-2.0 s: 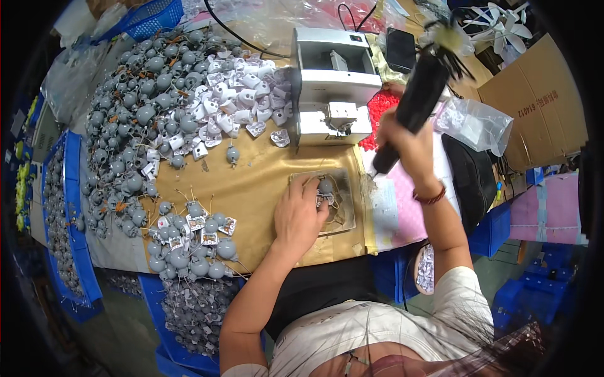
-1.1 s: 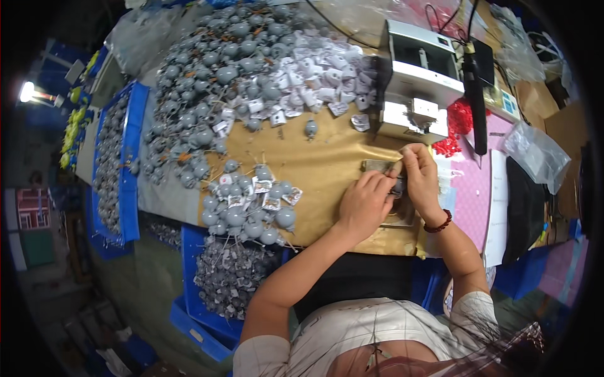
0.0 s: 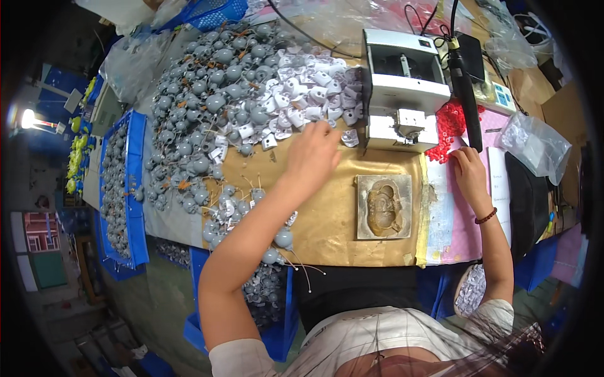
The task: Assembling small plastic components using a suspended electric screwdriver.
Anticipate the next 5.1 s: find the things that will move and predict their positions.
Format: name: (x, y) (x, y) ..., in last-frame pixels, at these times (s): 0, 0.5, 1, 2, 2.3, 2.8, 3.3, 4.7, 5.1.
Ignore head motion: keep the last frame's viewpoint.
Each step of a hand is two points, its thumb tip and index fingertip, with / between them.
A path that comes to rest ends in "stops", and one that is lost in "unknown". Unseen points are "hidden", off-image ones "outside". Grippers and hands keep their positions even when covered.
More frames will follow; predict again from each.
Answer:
gray stringed toy body: hidden hidden hidden (304, 147) (335, 224) (363, 240) (364, 237) (391, 198) (387, 194)
white plastic shell: (350, 139) (335, 187) (385, 212) (386, 203) (386, 203) (382, 202) stops
left hand: (334, 153)/(335, 134) (329, 199)/(329, 187) (367, 222)/(368, 209) (308, 157)/(301, 130) (350, 232)/(343, 208) (369, 242)/(366, 232) (367, 238)/(368, 228) (372, 223)/(382, 207) (376, 218)/(382, 203)
right hand: (458, 161)/(455, 155) (445, 180)/(446, 175) (410, 197)/(412, 191) (396, 197)/(399, 166) (393, 209)/(381, 189) (395, 220)/(385, 205) (393, 223)/(389, 210) (390, 205)/(393, 191) (386, 204)/(393, 176)

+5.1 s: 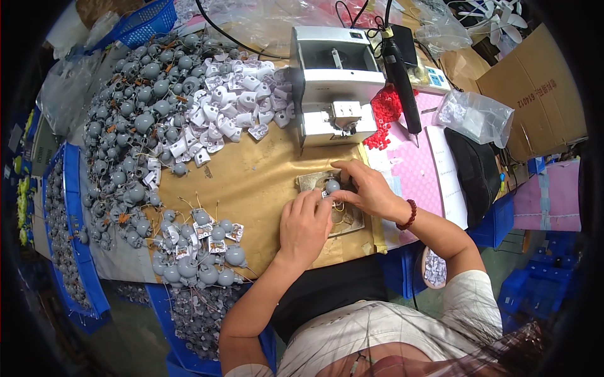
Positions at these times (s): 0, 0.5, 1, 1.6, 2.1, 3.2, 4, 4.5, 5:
black electric screwdriver: (400, 83) (402, 80) (469, 80) (384, 76) (399, 135) (406, 156) (396, 184) (426, 96) (400, 85)
white plastic shell: (326, 196) (337, 199) (335, 201) hidden hidden hidden hidden (334, 201) (302, 211)
left hand: (325, 215)/(328, 199) (328, 205)/(329, 189) (327, 205)/(328, 188) (330, 205)/(329, 189) (328, 204)/(327, 193) (327, 204)/(330, 188) (330, 205)/(330, 188) (329, 206)/(326, 186) (329, 208)/(326, 193)
right hand: (332, 199)/(335, 170) (401, 95)/(411, 74) (422, 80)/(438, 43) (337, 106)/(347, 86) (339, 170)/(352, 104) (342, 185)/(352, 133) (337, 209)/(336, 199) (411, 103)/(424, 87) (333, 184)/(331, 182)

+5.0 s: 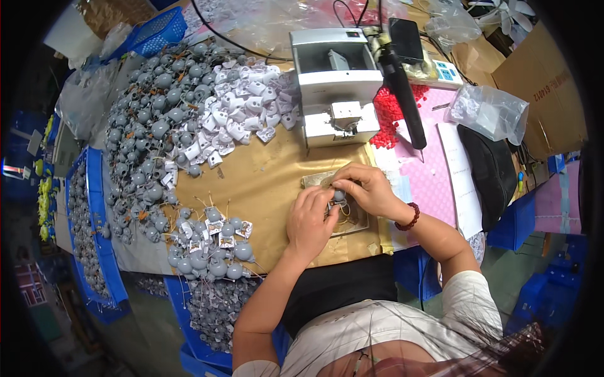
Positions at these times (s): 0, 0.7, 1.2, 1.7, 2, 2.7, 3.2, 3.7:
gray stringed toy body: (339, 196) (251, 211) hidden hidden hidden hidden hidden hidden
gray stringed toy body: hidden hidden hidden hidden hidden hidden (210, 97) (314, 238)
white plastic shell: (307, 210) (254, 225) hidden hidden hidden hidden hidden hidden
white plastic shell: hidden hidden hidden (215, 163) (291, 177) (333, 199) (335, 198) hidden
left hand: (334, 208)/(331, 193) (258, 231)/(246, 210) (218, 172)/(219, 158) (222, 179)/(219, 160) (286, 190)/(284, 174) (235, 129)/(223, 118) (198, 97)/(197, 85) (316, 191)/(315, 168)
right hand: (337, 184)/(336, 182) (385, 146)/(382, 142) (398, 145)/(392, 134) (399, 143)/(396, 134) (399, 150)/(395, 145) (341, 211)/(336, 202) (357, 188)/(352, 169) (334, 202)/(308, 183)

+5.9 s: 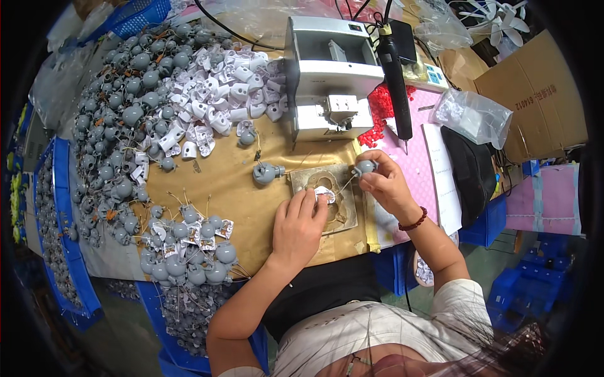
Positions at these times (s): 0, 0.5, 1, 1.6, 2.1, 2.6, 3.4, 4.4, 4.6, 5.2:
black electric screwdriver: (394, 83) (394, 83) (394, 79) (446, 55) (384, 89) (401, 149) (396, 122) (393, 81) stops
gray stringed toy body: (364, 170) (325, 185) (326, 184) (327, 185) (328, 188) (327, 188) (325, 187) (327, 190) (328, 191) hidden
left hand: (314, 216)/(323, 198) (316, 217)/(321, 202) (321, 204)/(321, 184) (323, 203)/(323, 183) (324, 203)/(322, 186) (322, 202)/(322, 186) (321, 203)/(317, 183) (325, 203)/(323, 187) (318, 209)/(312, 191) (169, 198)/(161, 181)
right hand: (361, 181)/(358, 164) (326, 195)/(333, 178) (396, 99)/(409, 79) (379, 66)/(394, 49) (333, 136)/(343, 106) (332, 184)/(346, 130) (349, 158)/(362, 113) (325, 153)/(325, 156) (333, 151)/(328, 151) (383, 144)/(379, 132)

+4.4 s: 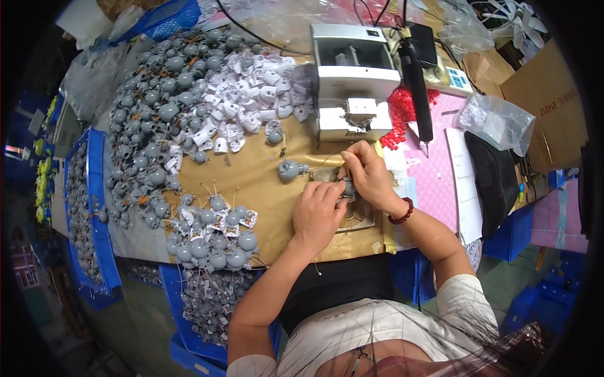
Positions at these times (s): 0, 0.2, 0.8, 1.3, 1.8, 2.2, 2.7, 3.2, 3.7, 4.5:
gray stringed toy body: (290, 170) (290, 170) (290, 170) (290, 170) (290, 170) (290, 170) (296, 175) (343, 255) (328, 217) (327, 202)
white plastic shell: (221, 145) (221, 145) (221, 145) (243, 151) (308, 211) (339, 196) (341, 194) stops
small red plastic piece: hidden hidden hidden hidden (409, 143) (345, 197) (343, 197) (342, 196) hidden hidden
left hand: (344, 202)/(343, 186) (337, 207)/(331, 189) (199, 187)/(193, 172) (247, 163)/(248, 148) (306, 226)/(311, 217) (337, 205)/(330, 188) (285, 178)/(288, 169) (347, 233)/(346, 214) (339, 222)/(329, 203) (332, 216)/(342, 198)
right hand: (347, 154)/(347, 158) (355, 153)/(350, 153) (407, 149)/(403, 137) (404, 150)/(400, 140) (408, 151)/(407, 143) (352, 201)/(352, 193) (349, 205)/(344, 195) (359, 233)/(347, 221) (358, 212)/(346, 199) (391, 194)/(382, 181)

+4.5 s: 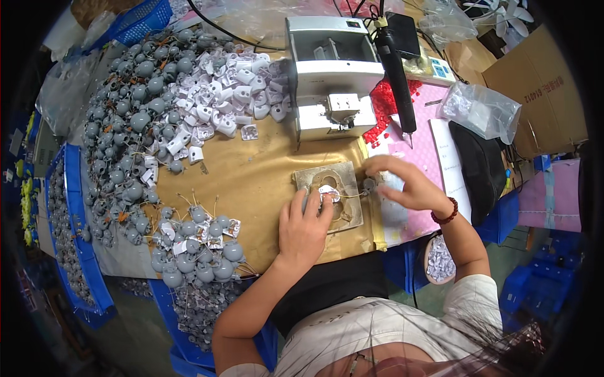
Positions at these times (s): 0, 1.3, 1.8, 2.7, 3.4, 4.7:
black electric screwdriver: (394, 77) (394, 77) (462, 78) (399, 118) (414, 186) (391, 80)
gray stringed toy body: (312, 204) (331, 185) (329, 185) hidden hidden (332, 194)
left hand: (319, 217)/(328, 198) (328, 203)/(328, 184) (327, 204)/(326, 185) (329, 203)/(328, 184) (333, 201)/(331, 186) (328, 206)/(321, 189)
right hand: (378, 190)/(369, 177) (378, 125)/(393, 95) (399, 90)/(436, 38) (333, 167)/(357, 101) (341, 194)/(346, 165) (330, 157)/(323, 155)

